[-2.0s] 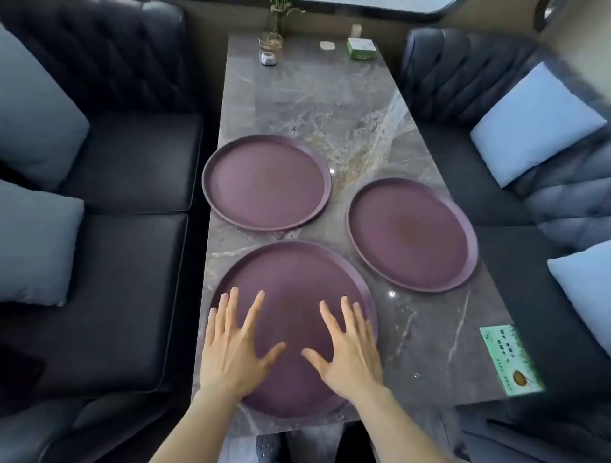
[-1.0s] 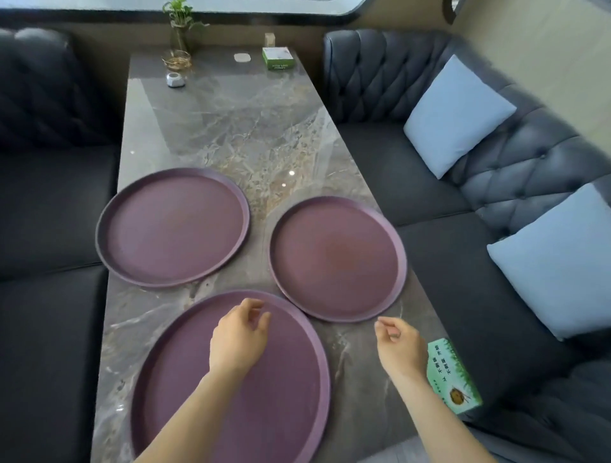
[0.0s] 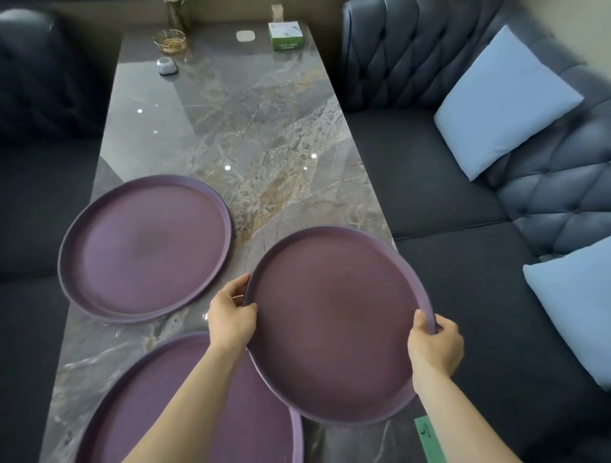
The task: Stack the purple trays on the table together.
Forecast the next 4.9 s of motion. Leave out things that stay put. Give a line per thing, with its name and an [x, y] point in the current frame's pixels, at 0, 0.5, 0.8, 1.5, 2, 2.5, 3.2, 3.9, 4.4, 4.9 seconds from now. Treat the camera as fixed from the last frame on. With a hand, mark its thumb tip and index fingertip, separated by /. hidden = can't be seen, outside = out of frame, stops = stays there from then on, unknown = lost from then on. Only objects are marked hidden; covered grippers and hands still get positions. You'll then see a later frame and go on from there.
round purple tray: [337, 325] [235, 423] [213, 452] [222, 443] [229, 435] [236, 427] [236, 427] [236, 427] [236, 427] hidden
round purple tray: [145, 248] [145, 248] [145, 248] [145, 248] [145, 248] [145, 248] [146, 249] [169, 328] [189, 435] outside
left hand: [251, 313]/[257, 277] [96, 427]/[99, 398] outside/[69, 444] outside/[75, 434] [77, 459]/[80, 435] [63, 423]/[54, 409] [94, 292]/[82, 297] [58, 400]/[54, 368] outside/[66, 446] outside
right hand: [423, 312]/[430, 319] [324, 432]/[333, 424] outside outside outside/[301, 457] [295, 429]/[309, 414] [194, 250]/[230, 233] [249, 341]/[254, 354] outside outside

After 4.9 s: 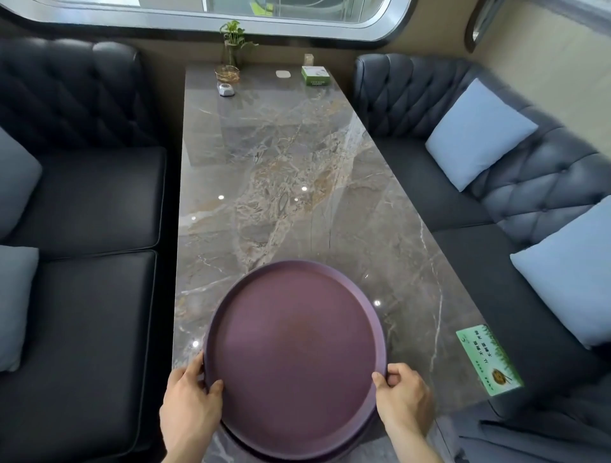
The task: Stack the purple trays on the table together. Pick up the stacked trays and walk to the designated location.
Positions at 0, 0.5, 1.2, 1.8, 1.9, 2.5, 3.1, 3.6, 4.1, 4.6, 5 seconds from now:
round purple tray: hidden hidden hidden hidden hidden hidden hidden [318, 242] [483, 236] outside outside
round purple tray: [295, 358] [295, 361] [297, 362] [296, 362] [296, 363] [295, 360] [274, 278] [336, 109] outside outside hidden
round purple tray: hidden hidden hidden hidden hidden hidden hidden [332, 246] [588, 246] outside outside
left hand: [222, 382]/[209, 347] [222, 386]/[210, 352] [220, 387]/[209, 353] [220, 386]/[207, 353] [220, 387]/[207, 356] [228, 352]/[205, 342] [146, 244]/[159, 238] outside outside outside outside
right hand: [377, 372]/[383, 375] [375, 380]/[382, 385] [374, 384]/[380, 380] [378, 384]/[382, 386] [378, 384]/[382, 386] [366, 354]/[390, 356] [386, 255]/[388, 236] [518, 72]/[507, 43] outside outside unknown

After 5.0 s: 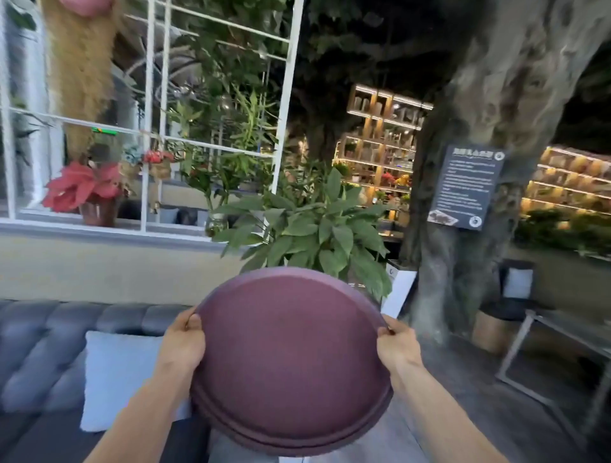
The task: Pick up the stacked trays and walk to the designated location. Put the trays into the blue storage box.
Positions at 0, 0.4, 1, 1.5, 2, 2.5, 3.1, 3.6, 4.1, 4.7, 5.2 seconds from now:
round purple tray: [290, 446] outside hidden hidden hidden hidden hidden hidden hidden hidden hidden
round purple tray: [290, 356] [429, 446] outside outside outside outside outside outside outside outside outside
round purple tray: [290, 453] outside hidden hidden hidden hidden hidden hidden hidden hidden hidden
left hand: [192, 319]/[201, 311] [321, 360]/[322, 351] outside/[576, 444] outside outside outside outside outside outside outside outside
right hand: [383, 336]/[377, 320] outside/[562, 439] outside unknown

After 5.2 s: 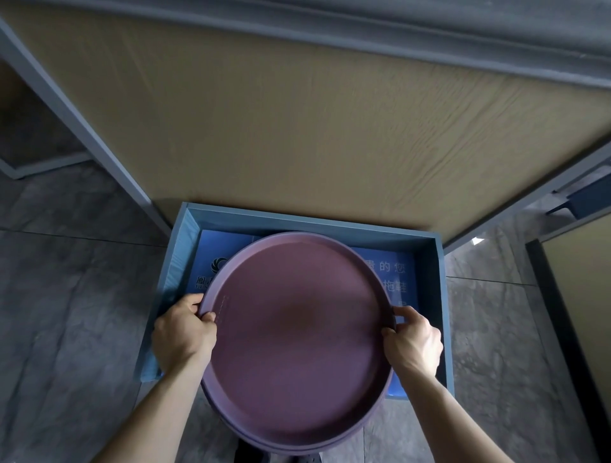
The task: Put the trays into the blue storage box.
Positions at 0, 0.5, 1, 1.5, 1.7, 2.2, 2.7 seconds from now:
left hand: [210, 312]/[204, 297] [213, 311]/[206, 296] [206, 306]/[204, 296] [202, 311]/[204, 302] [205, 312]/[204, 303] [215, 319]/[204, 303] [237, 312]/[211, 280]
right hand: [391, 331]/[390, 308] [387, 329]/[390, 308] [389, 325]/[392, 308] [396, 330]/[393, 311] [394, 329]/[392, 311] [391, 333]/[392, 320] [374, 314]/[396, 284]

